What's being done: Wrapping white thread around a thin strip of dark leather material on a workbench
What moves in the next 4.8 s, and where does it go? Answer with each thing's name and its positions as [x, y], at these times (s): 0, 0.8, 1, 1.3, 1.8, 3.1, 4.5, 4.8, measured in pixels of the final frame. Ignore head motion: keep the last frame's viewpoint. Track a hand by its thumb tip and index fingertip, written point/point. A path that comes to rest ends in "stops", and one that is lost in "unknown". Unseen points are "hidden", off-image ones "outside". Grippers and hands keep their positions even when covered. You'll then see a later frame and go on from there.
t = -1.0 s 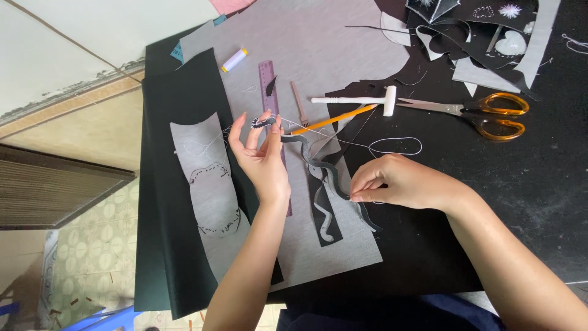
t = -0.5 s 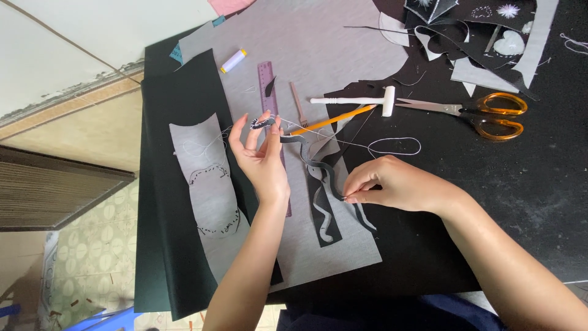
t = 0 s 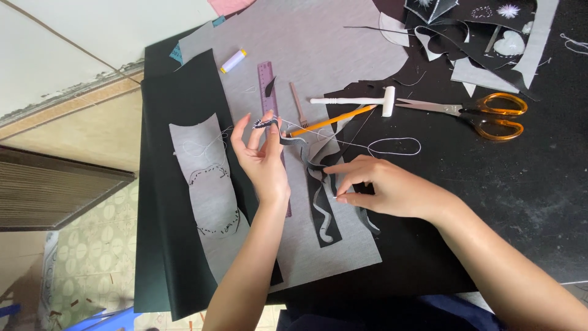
wavy dark leather strip: [310, 163] [323, 177] [324, 178] [336, 180] [333, 180] [339, 188] [355, 162] [368, 160]
white thread with needle: [369, 147] [345, 141] [351, 143] [373, 178] [370, 147] [365, 175] [371, 149] [386, 156]
left hand: [274, 127]/[246, 118] [302, 129]/[290, 108] [322, 141]/[318, 117] [340, 154]/[342, 139] [336, 150]/[329, 121] [347, 156]/[334, 125] [351, 157]/[373, 167] [362, 169]/[384, 175]
right hand: [339, 202]/[335, 201] [359, 141]/[345, 137] [360, 138]/[349, 140] [367, 136]/[354, 143] [392, 116]/[378, 119] [350, 149]/[344, 147] [377, 119]/[375, 118] [385, 110]/[384, 108]

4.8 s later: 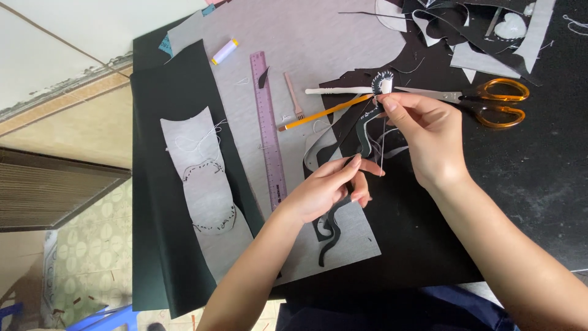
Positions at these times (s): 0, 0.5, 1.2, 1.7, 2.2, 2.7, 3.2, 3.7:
wavy dark leather strip: [365, 152] [367, 148] [356, 168] [358, 166] [364, 166] [359, 171] [354, 158] [333, 173]
white thread with needle: [383, 147] [384, 153] [377, 165] [383, 171] [375, 153] [371, 150] [377, 145] [404, 133]
left hand: [358, 161]/[381, 167] [350, 151]/[374, 150] [350, 147]/[348, 139] [339, 145]/[341, 137] [343, 147]/[346, 136] [341, 145]/[342, 139] [325, 137]/[328, 127] [311, 134]/[314, 131]
right hand: [382, 99]/[380, 98] [391, 93]/[390, 91] [357, 126]/[352, 123] [361, 125]/[352, 131] [380, 108]/[369, 110] [384, 106]/[372, 106] [388, 105]/[378, 103] [440, 76]/[434, 79]

